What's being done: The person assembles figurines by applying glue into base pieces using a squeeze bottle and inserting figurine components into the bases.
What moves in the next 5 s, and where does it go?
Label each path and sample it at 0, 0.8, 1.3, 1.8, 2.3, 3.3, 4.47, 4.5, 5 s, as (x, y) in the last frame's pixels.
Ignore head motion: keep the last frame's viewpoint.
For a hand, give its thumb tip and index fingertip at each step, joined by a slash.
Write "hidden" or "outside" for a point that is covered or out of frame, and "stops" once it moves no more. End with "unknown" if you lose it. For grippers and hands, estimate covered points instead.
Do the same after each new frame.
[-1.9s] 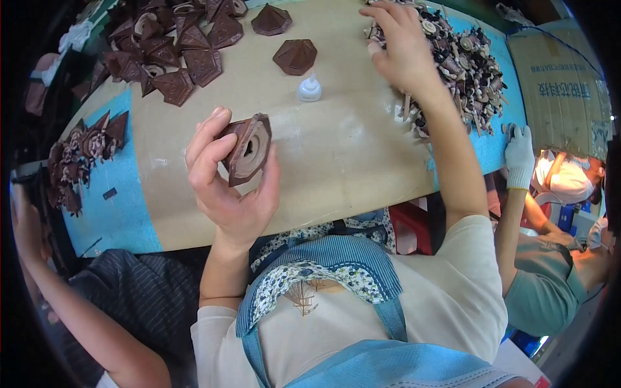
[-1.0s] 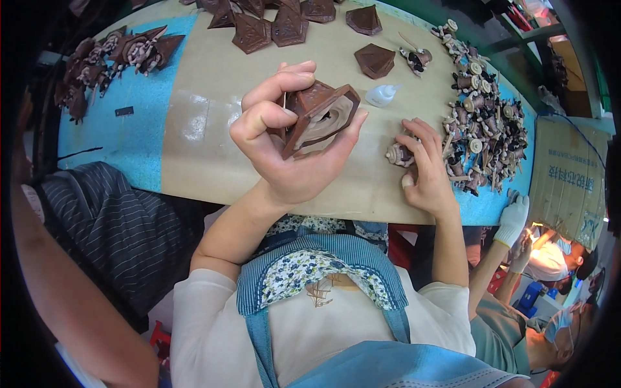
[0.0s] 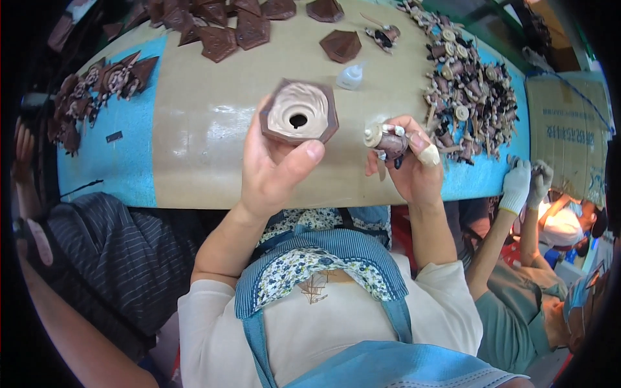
small white glue squeeze bottle: (349, 78) (349, 78) (349, 78) (349, 78) (349, 78) (366, 77) (401, 162) (401, 161) (415, 149)
brown pyramid-shaped base: (299, 113) (305, 163) (330, 162) (353, 176) (343, 174) (104, 149) stops
brown pyramid-shaped base: (252, 31) (252, 31) (252, 31) (252, 31) (252, 31) (266, 34) (337, 159) (338, 159) (329, 156)
small brown and beige figurine: (390, 142) (362, 161) (392, 164) (374, 190) (372, 167) (115, 162) stops
left hand: (326, 155)/(297, 93) (353, 173)/(326, 132) (357, 203)/(343, 135) (370, 207)/(365, 145) (370, 218)/(365, 150) (260, 47)/(261, 18) (361, 195)/(343, 135) (362, 195)/(344, 135) (354, 192)/(333, 133)
right hand: (418, 138)/(387, 131) (376, 151)/(361, 152) (374, 188)/(389, 152) (373, 194)/(378, 173) (373, 180)/(357, 139) (359, 86)/(364, 68) (409, 179)/(405, 148) (410, 179)/(405, 149) (404, 169)/(410, 141)

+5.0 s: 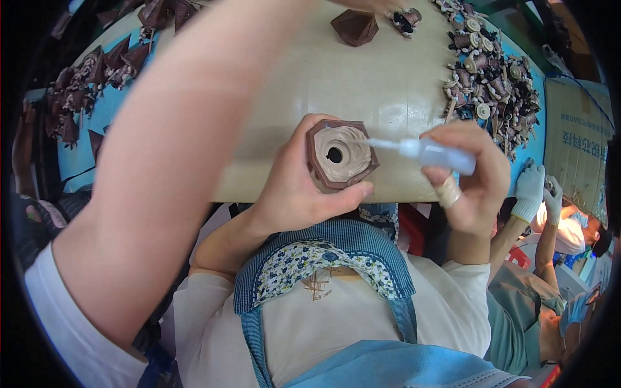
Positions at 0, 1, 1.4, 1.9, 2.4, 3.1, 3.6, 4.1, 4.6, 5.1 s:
small white glue squeeze bottle: (437, 155) (398, 74) stops
brown pyramid-shaped base: (341, 154) (343, 120) (335, 119) (293, 127) (331, 114) (328, 134) (367, 164) (359, 170) (262, 115) (114, 132)
small brown and beige figurine: hidden (469, 100) (430, 124) (418, 139) (418, 139) (419, 150) (387, 177) (386, 172) (263, 80) (127, 141)
left hand: (365, 195)/(346, 126) (340, 132)/(328, 95) (365, 118)/(311, 108) (367, 118)/(268, 126) (366, 165)/(326, 83) (365, 192)/(339, 110) (387, 196)/(379, 128) (385, 210)/(381, 139) (256, 155)/(276, 103) (233, 28)/(209, 8)
right hand: (421, 172)/(432, 144) (452, 99)/(461, 75) (422, 134)/(433, 115) (405, 145)/(428, 121) (408, 152)/(408, 120) (397, 170)/(412, 135) (395, 184)/(391, 166) (383, 192)/(378, 165) (412, 138)/(416, 105) (390, 87)/(402, 59)

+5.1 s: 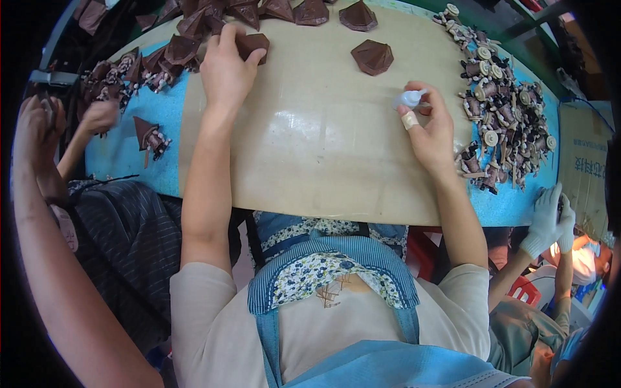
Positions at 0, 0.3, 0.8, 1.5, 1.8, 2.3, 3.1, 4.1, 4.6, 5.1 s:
small white glue squeeze bottle: (409, 99) (424, 104) (435, 148) (404, 189) (405, 192) (428, 97) (398, 77) stops
brown pyramid-shaped base: (252, 47) (302, 75) (334, 146) (346, 174) (349, 175) (329, 137) (333, 141) (349, 149) (358, 158) (359, 175)
small brown and beige figurine: hidden hidden hidden hidden hidden hidden (483, 134) (415, 150) (370, 176) (374, 185)
left hand: (261, 51)/(240, 31) (296, 100)/(272, 77) (342, 169)/(337, 114) (371, 213)/(362, 152) (373, 213)/(364, 156) (345, 181)/(326, 112) (368, 154)/(309, 125) (378, 177)/(348, 123) (391, 183)/(361, 133) (390, 190)/(372, 150)
right hand: (402, 113)/(414, 86) (416, 105)/(421, 93) (426, 158)/(435, 127) (408, 203)/(411, 178) (411, 206)/(413, 179) (418, 105)/(424, 81) (481, 138)/(487, 117) (403, 161)/(416, 126) (370, 185)/(373, 156) (381, 190)/(379, 172)

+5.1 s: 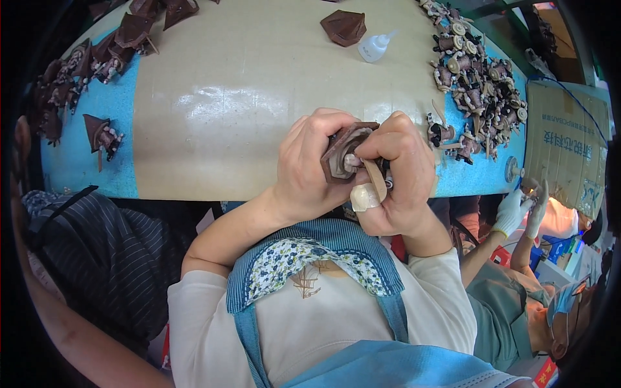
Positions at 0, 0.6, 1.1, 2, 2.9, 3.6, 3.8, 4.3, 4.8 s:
small white glue squeeze bottle: (374, 48) (374, 48) (374, 48) (419, 101) (405, 153) (399, 70) (389, 71) stops
brown pyramid-shaped base: (344, 153) (339, 151) (194, 83) (121, 104) stops
brown pyramid-shaped base: hidden hidden hidden (296, 100) (328, 142) (303, 105) (275, 99) (266, 109) (264, 107)
small brown and beige figurine: (369, 165) (361, 150) (160, 66) (140, 86) stops
small brown and beige figurine: hidden hidden hidden hidden hidden hidden hidden (404, 133) (388, 128)
left hand: (371, 167)/(351, 125) (361, 194)/(357, 132) (199, 103)/(207, 65) (286, 70)/(297, 69) (354, 180)/(338, 119) (310, 142)/(293, 70) (297, 123)/(268, 70) (315, 115)/(240, 95) (323, 115)/(235, 96)
right hand: (365, 168)/(365, 149) (384, 146)/(363, 98) (365, 99)/(391, 59) (410, 107)/(412, 81) (395, 165)/(407, 140) (388, 78)/(392, 57) (402, 94)/(417, 63) (408, 139)/(405, 109) (379, 134)/(393, 108)

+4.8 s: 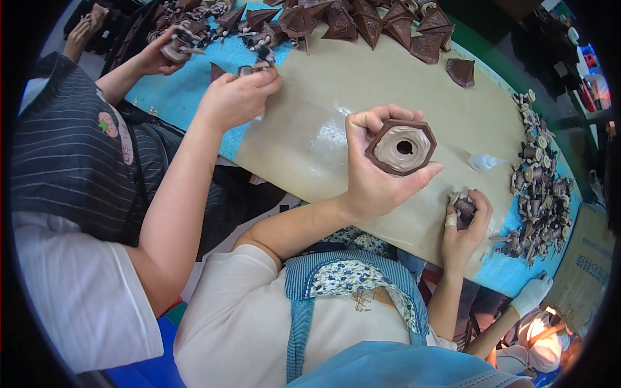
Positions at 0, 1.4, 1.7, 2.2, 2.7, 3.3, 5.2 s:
brown pyramid-shaped base: (402, 147) (421, 183) (426, 162) (414, 166) (416, 176) (438, 219) (401, 173)
small brown and beige figurine: (463, 207) (458, 210) (467, 200) (456, 234) (469, 228) (471, 236) (414, 172)
left hand: (436, 174)/(389, 128) (438, 219)/(442, 178) (444, 200)/(447, 165) (425, 197)/(428, 146) (425, 214)/(429, 156) (439, 254)/(455, 203) (394, 203)/(419, 171)
right hand: (453, 209)/(473, 192) (460, 211)/(456, 199) (455, 207)/(467, 192) (448, 241)/(458, 202) (451, 236)/(471, 200) (459, 243)/(474, 228) (436, 176)/(418, 160)

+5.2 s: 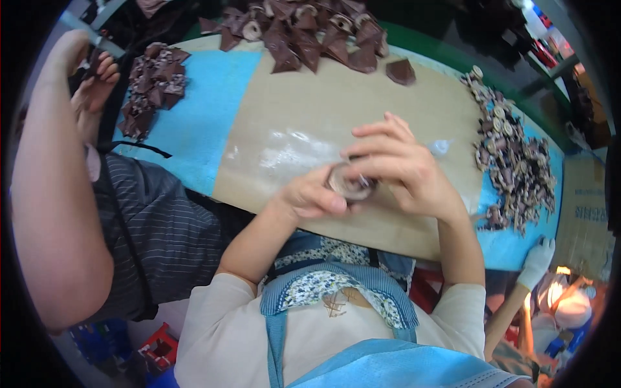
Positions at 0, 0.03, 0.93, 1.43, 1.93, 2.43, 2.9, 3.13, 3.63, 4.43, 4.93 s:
small white glue squeeze bottle: (439, 148) (439, 148) (439, 148) (457, 178) (430, 219) (441, 209) (430, 143) stops
brown pyramid-shaped base: hidden hidden (287, 69) (373, 189) (376, 208) (372, 204) (359, 179) (359, 165) (390, 191) (364, 169) (344, 157)
small brown and beige figurine: hidden hidden hidden hidden hidden hidden hidden hidden (486, 159) (432, 195) (427, 204)
left hand: (346, 210)/(369, 176) (333, 215)/(369, 185) (302, 76)/(285, 50) (369, 197)/(386, 168) (387, 247)/(392, 190) (387, 241)/(386, 192) (374, 215)/(367, 159) (367, 201)/(363, 143) (391, 212)/(392, 169) (388, 169)/(355, 163) (381, 147)/(317, 156)
right hand: (383, 176)/(359, 166) (386, 180)/(354, 180) (431, 166)/(456, 131) (450, 187)/(457, 162) (430, 234)/(434, 211) (435, 221)/(443, 200) (421, 154)/(423, 135) (455, 156)/(454, 125) (494, 165)/(492, 148) (431, 200)/(446, 185) (422, 212)/(435, 198)

